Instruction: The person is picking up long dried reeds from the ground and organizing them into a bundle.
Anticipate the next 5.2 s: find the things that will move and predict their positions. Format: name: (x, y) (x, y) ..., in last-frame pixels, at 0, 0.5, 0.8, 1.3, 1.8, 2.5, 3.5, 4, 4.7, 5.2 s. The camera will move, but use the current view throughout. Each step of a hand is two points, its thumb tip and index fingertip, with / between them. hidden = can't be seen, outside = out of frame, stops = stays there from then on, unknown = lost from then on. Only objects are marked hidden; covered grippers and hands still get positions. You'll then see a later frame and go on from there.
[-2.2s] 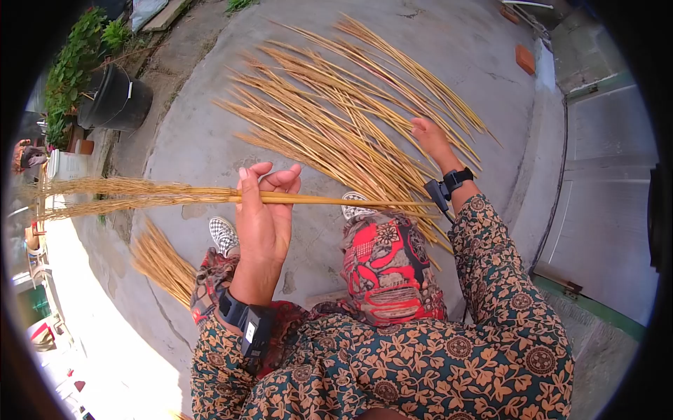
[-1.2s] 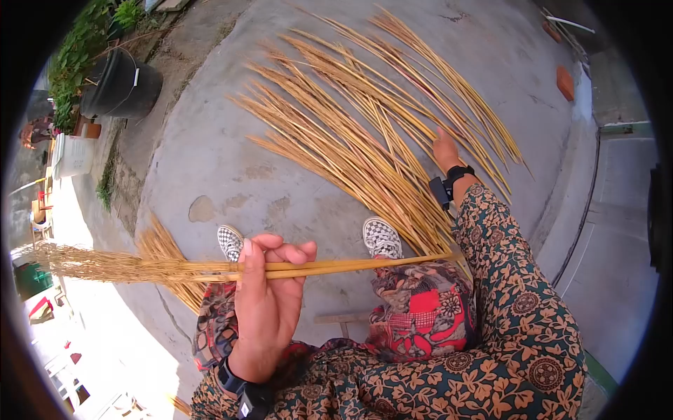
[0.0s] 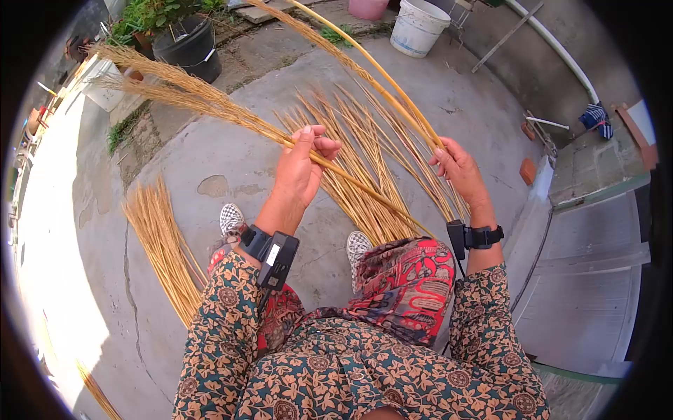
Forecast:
small bundle of dried reeds: (276, 134) (276, 128) (285, 138) (268, 141) (275, 144) (326, 149) (352, 153) (304, 154) (300, 148) (306, 146)
pair of long dried reeds: (384, 84) (300, 82) (298, 105) (281, 120) hidden hidden hidden hidden hidden hidden
left hand: (306, 128)/(321, 130) (305, 115)/(320, 111) (298, 119)/(308, 112) (266, 127)/(274, 118) (243, 135)/(261, 124) (242, 131)/(251, 132) (258, 122)/(266, 132) (277, 127)/(274, 131) (275, 133)/(272, 124) (293, 134)/(288, 114)
right hand: (437, 151)/(433, 144) (378, 135)/(377, 124) (377, 151)/(377, 139) (422, 154)/(418, 143) (430, 174)/(427, 166) (435, 161)/(429, 145) (378, 161)/(382, 156) (374, 189)/(383, 179) (380, 186)/(380, 165) (387, 191)/(385, 180)

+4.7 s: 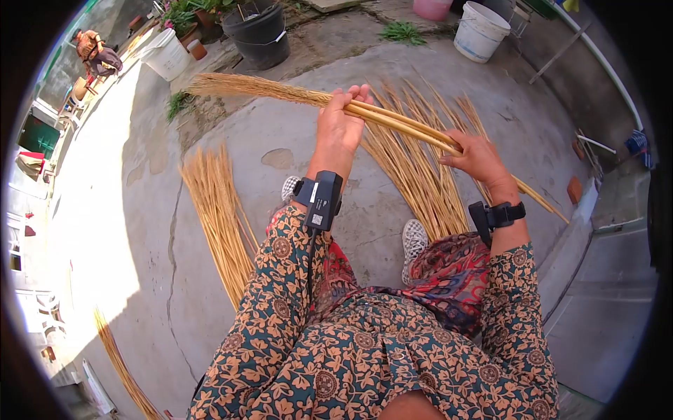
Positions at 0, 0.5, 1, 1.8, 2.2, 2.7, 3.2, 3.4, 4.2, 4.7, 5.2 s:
small bundle of dried reeds: (370, 112) (376, 110) (380, 110) (378, 107) (379, 108) (376, 104) (380, 99) (379, 104) (383, 114) (381, 115) (376, 109)
left hand: (347, 95)/(344, 87) (367, 94)/(363, 77) (362, 94)/(362, 87) (362, 93)/(363, 93) (359, 96)/(363, 97) (353, 91)/(357, 94) (349, 85)/(357, 87) (360, 91)/(360, 91) (361, 94)/(364, 100) (359, 91)/(369, 86) (327, 86)/(337, 82)
right hand: (443, 159)/(444, 140) (448, 166)/(446, 157) (452, 154)/(454, 159) (455, 149)/(454, 156) (453, 149)/(457, 159) (449, 151)/(460, 163) (447, 151)/(455, 160) (447, 155)/(452, 159) (448, 163)/(439, 142) (448, 162)/(437, 145) (480, 139)/(478, 123)

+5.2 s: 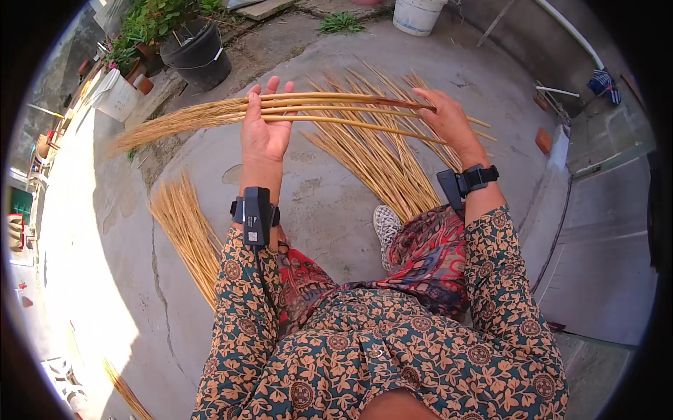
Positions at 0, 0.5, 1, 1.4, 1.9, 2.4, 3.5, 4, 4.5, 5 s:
small bundle of dried reeds: (305, 104) (352, 98) (345, 110) (327, 110) (292, 112) (297, 107) (287, 109) (293, 112) (306, 102) (344, 102)
left hand: (251, 93)/(260, 87) (247, 98)/(257, 93) (252, 97)/(263, 91) (248, 96)/(258, 94) (244, 84)/(262, 85) (270, 87)/(276, 89) (244, 82)/(264, 84) (247, 87)/(252, 88) (272, 76)/(276, 80) (260, 85)/(263, 86)
right hand: (424, 108)/(419, 92) (393, 99)/(391, 85) (402, 109)/(399, 99) (394, 123)/(383, 105) (385, 145)/(394, 138) (391, 151)/(398, 149) (387, 132)/(400, 128) (387, 138)/(396, 133) (375, 108)/(383, 106) (382, 108)/(391, 102)

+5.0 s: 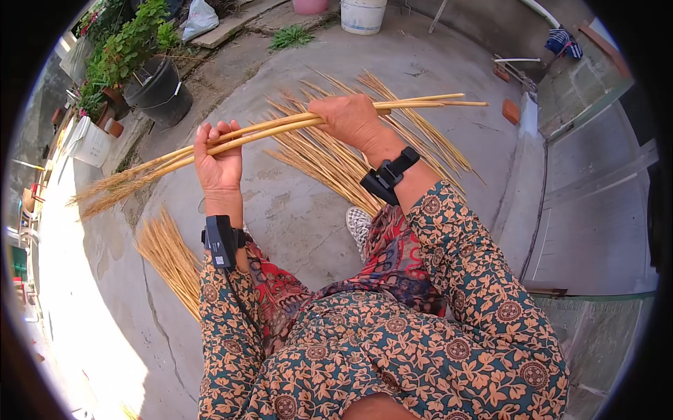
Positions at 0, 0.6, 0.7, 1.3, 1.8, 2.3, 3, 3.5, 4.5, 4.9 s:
small bundle of dried reeds: (279, 126) (216, 142) (201, 145) (125, 191) (93, 274) (79, 266) (198, 312) (200, 322) (194, 325) hidden
left hand: (202, 128)/(205, 128) (197, 120)/(212, 128) (199, 122)/(210, 124) (137, 156)/(144, 149) (39, 237)/(45, 237) (91, 265)/(91, 274) (207, 312)/(206, 322) (208, 326)/(207, 336) (205, 333)/(203, 338) (208, 331)/(200, 340)
right hand: (316, 122)/(324, 114) (297, 128)/(308, 118) (293, 130)/(306, 119) (308, 119)/(293, 87) (324, 128)/(320, 122) (330, 134)/(329, 131) (344, 150)/(345, 148) stops

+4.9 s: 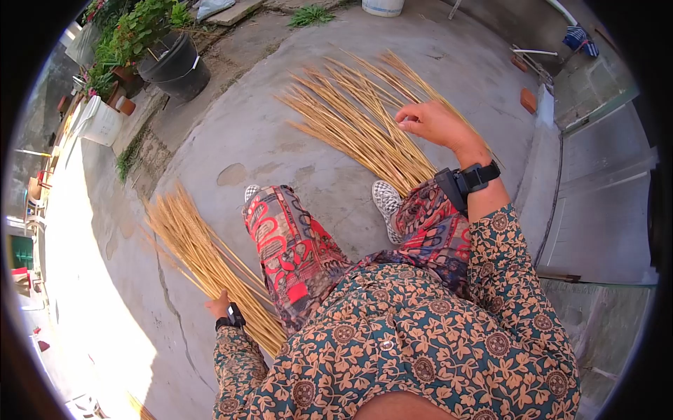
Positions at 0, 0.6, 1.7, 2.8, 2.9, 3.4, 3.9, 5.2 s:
left hand: (221, 290)/(212, 299) (291, 310)/(289, 310) (290, 315)/(289, 314) (286, 314)/(285, 315) (285, 314)/(284, 315) (281, 313)/(281, 315) (226, 126)/(237, 121) (376, 135)/(372, 133)
right hand: (403, 126)/(402, 120) (398, 135)/(394, 125) (366, 142)/(359, 129) (359, 146)/(353, 132) (359, 146)/(353, 132) (358, 150)/(350, 136) (356, 150)/(348, 135) (393, 185)/(390, 183)

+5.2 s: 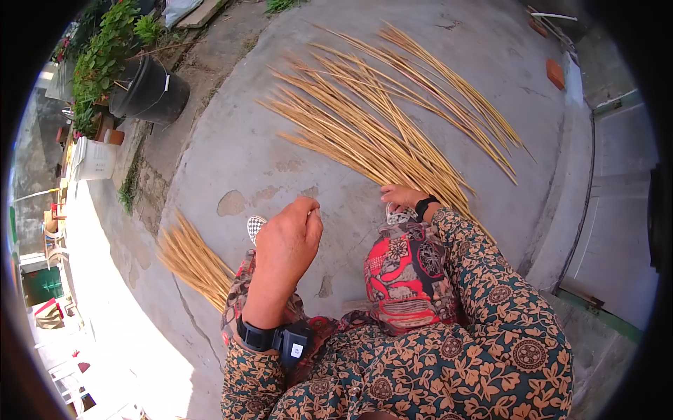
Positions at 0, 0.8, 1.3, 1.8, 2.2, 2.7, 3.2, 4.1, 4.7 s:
few loose dried reeds: (429, 97) (429, 97) (429, 97) (429, 97) (429, 97) (429, 97) (413, 75) (395, 86) (395, 86)
thin bunch of dried reeds: (460, 82) (460, 82) (460, 82) (460, 82) (460, 82) (460, 82) (460, 82) (460, 82) (438, 79)
left hand: (315, 215)/(313, 209) (316, 208)/(308, 203) (274, 184)/(271, 176) (286, 202)/(281, 193) (317, 223)/(315, 208) (299, 231)/(296, 214) (297, 223)/(295, 205) (297, 209)/(294, 195) (288, 201)/(286, 190)
right hand: (382, 199)/(381, 193) (450, 257)/(448, 253) (448, 289)/(449, 284) (440, 270)/(440, 269) (449, 225)/(447, 225) (454, 130)/(459, 120) (438, 119)/(450, 104) (454, 101)/(466, 95) (450, 105)/(464, 96)

